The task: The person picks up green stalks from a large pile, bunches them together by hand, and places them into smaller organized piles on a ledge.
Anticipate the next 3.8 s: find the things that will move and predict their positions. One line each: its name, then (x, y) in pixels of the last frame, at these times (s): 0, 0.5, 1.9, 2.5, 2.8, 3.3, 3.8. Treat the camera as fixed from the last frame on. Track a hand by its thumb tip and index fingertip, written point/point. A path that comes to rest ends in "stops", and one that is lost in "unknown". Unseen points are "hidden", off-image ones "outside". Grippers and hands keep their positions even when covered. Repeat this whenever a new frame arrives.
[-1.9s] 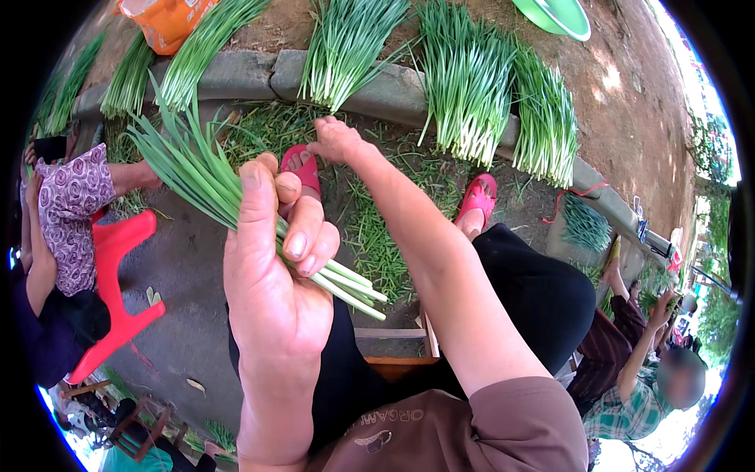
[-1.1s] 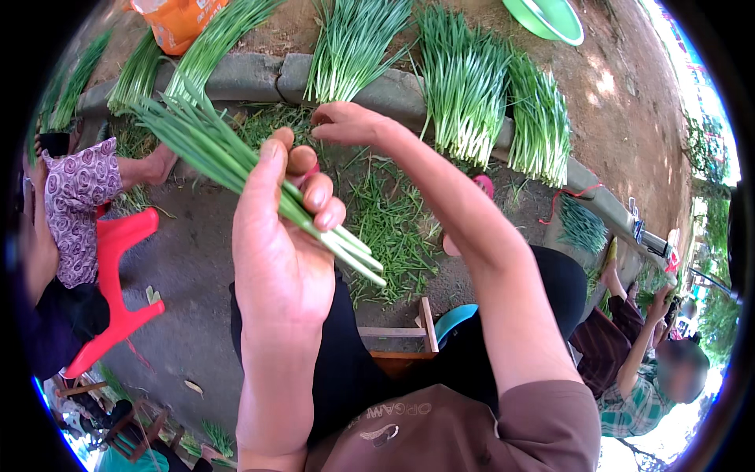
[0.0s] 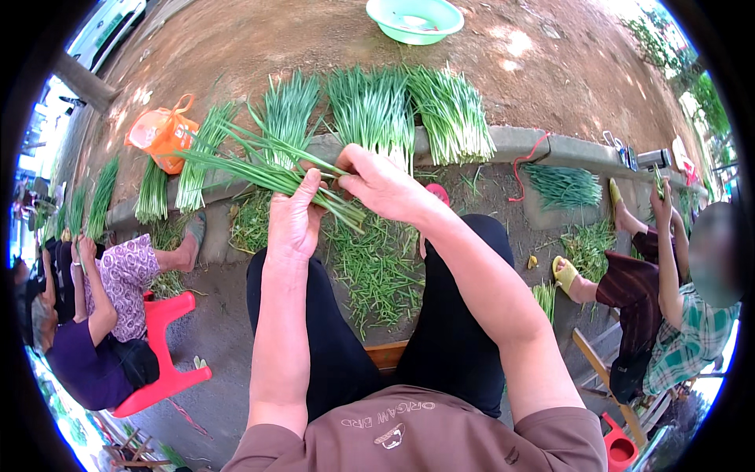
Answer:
small bunch of green stalks: (277, 177) (243, 201) (291, 182) (288, 181) (288, 180) (276, 187) (216, 209)
left hand: (315, 173)/(309, 162) (248, 178)/(255, 179) (321, 174)/(312, 170) (317, 172)/(315, 169) (319, 173)/(318, 170) (296, 172)/(296, 171) (223, 185)/(230, 183)
right hand: (342, 178)/(345, 170) (368, 136)/(364, 142) (350, 155)/(351, 156) (342, 162)/(352, 164) (335, 171)/(342, 172) (353, 172)/(360, 167) (373, 173)/(378, 167)

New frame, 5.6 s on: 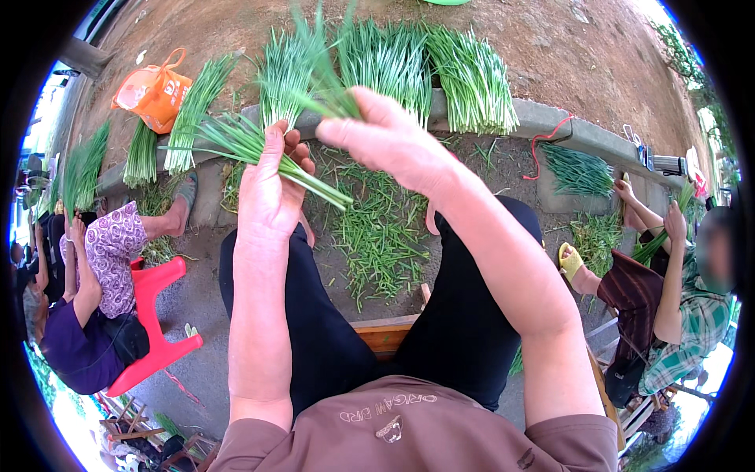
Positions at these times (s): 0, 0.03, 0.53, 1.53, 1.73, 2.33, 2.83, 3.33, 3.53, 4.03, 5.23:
small bunch of green stalks: (262, 151) (262, 151) (276, 134) (338, 70) (307, 89) (285, 132) (236, 151) (230, 147) (230, 151) (238, 155) (285, 89)
left hand: (271, 130)/(286, 126) (270, 130)/(286, 127) (305, 139)/(307, 120) (288, 127)/(304, 113) (278, 124)/(304, 110) (294, 129)/(302, 115) (244, 137)/(245, 124) (239, 134)/(240, 120) (247, 135)/(246, 119) (267, 142)/(276, 134) (274, 107)/(279, 112)
right hand: (324, 129)/(328, 120) (311, 143)/(322, 127) (324, 157)/(330, 149) (340, 104)/(342, 115) (314, 130)/(316, 129) (307, 161)/(321, 178) (329, 120)/(313, 144) (298, 155)/(296, 156) (348, 102)/(324, 126) (306, 170)/(315, 177) (360, 234)/(341, 207)

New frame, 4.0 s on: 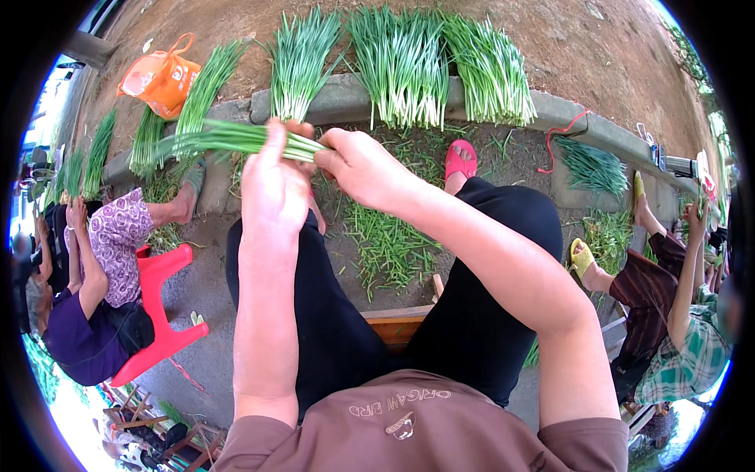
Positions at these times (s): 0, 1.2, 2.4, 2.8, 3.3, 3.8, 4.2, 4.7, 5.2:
small bunch of green stalks: (245, 139) (293, 75) hidden hidden hidden hidden hidden hidden hidden
thick bunch of green stalks: hidden hidden hidden (374, 66) (364, 66) (370, 64) (371, 63) (375, 54) (365, 21)
left hand: (276, 126)/(285, 117) (282, 93)/(287, 98) (374, 98)/(358, 110) (386, 98)/(387, 104) (371, 101)/(368, 98) (383, 89)/(373, 95) (377, 90)/(377, 93) (379, 72)/(379, 74) outside/(397, 3)
right hand: (317, 155)/(327, 162) (383, 222)/(361, 193) (364, 223)/(359, 205) (371, 225)/(367, 211) (372, 231)/(372, 216) (370, 229)/(371, 215) (372, 227)/(375, 214) (369, 231)/(372, 213) (351, 221)/(353, 214)

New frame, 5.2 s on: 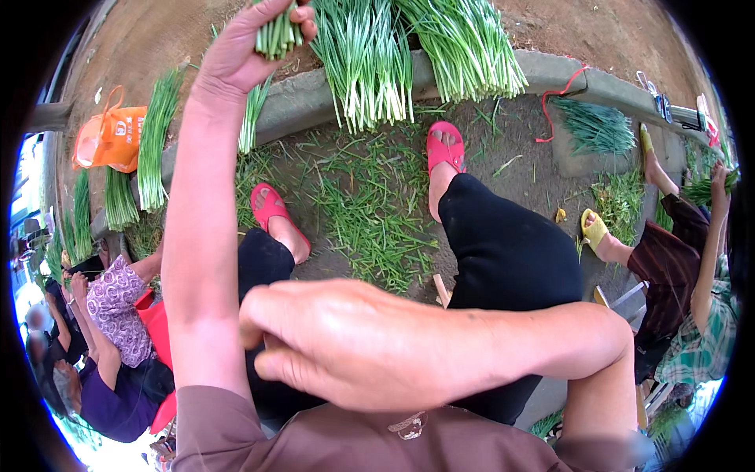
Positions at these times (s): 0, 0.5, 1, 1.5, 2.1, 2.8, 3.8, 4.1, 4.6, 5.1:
thick bunch of green stalks: (278, 18) (236, 70) (250, 35) (155, 90) (162, 94) (161, 86) (160, 84) (166, 73) (176, 90) (210, 44)
loose bunch of green stalks: hidden hidden hidden hidden (325, 6) (242, 12) (234, 53) (254, 60) (327, 7) (270, 32)
left hand: outside (264, 210)/(283, 151) (355, 224)/(369, 174) (250, 123)/(243, 97) (233, 120)/(236, 103) (241, 124)/(241, 99) (232, 123)/(247, 89) (236, 129)/(234, 96) (230, 133)/(232, 107) (277, 154)/(278, 115)
right hand: (272, 358)/(280, 335) (278, 61)/(263, 70) (210, 161)/(228, 105) (253, 123)/(260, 108) (331, 55)/(333, 34) (249, 141)/(245, 104) (248, 150)/(253, 100) (285, 114)/(276, 110) (300, 48)/(294, 60) (258, 129)/(266, 111)

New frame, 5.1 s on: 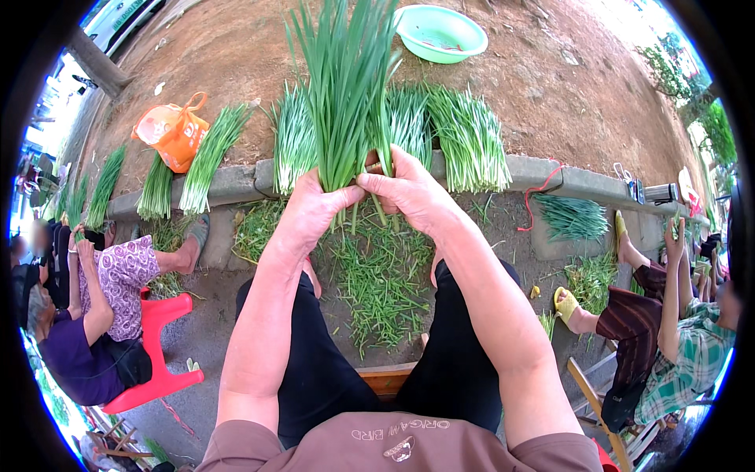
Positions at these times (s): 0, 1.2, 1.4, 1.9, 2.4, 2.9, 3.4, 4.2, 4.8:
thick bunch of green stalks: (340, 112) (299, 134) (311, 137) (306, 139) (316, 120) (314, 122) (316, 124) (293, 145) (292, 138)
loose bunch of green stalks: (381, 124) (418, 125) (448, 114) (439, 122) (379, 113) (395, 119) (390, 114) (411, 116) (376, 115)
left hand: (365, 189)/(367, 170) (339, 167)/(341, 159) (356, 173)/(355, 164) (357, 163)/(357, 153) (373, 174)/(366, 148) (359, 170)/(352, 156) (359, 172)/(353, 163) (316, 150)/(327, 149) (327, 151)/(332, 149)
right hand: (363, 172)/(363, 165) (409, 128)/(400, 128) (420, 122)/(417, 118) (411, 127)/(408, 123) (368, 155)/(371, 155) (386, 143)/(383, 145) (377, 146)/(382, 150) (391, 138)/(393, 138) (377, 146)/(377, 156)

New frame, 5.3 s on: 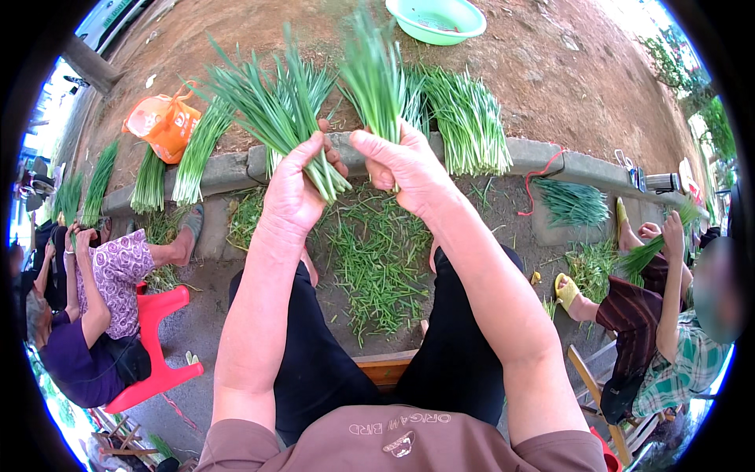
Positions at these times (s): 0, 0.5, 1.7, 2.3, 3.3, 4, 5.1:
thick bunch of green stalks: (283, 120) (277, 114) (293, 111) (295, 119) (285, 132) (252, 159) (310, 134)
loose bunch of green stalks: (377, 94) (376, 91) (345, 103) (416, 91) (451, 89) (484, 96) (359, 106)
left hand: (315, 132)/(325, 124) (314, 128)/(325, 127) (337, 144)/(336, 126) (336, 143)/(329, 128) (308, 140)/(313, 137) (262, 144)/(268, 142) (339, 144)/(351, 137)
right hand: (358, 137)/(366, 132) (367, 130)/(367, 123) (347, 154)/(350, 144) (397, 113)/(396, 120) (427, 98)/(428, 98) (455, 96)/(460, 94) (351, 151)/(354, 142)

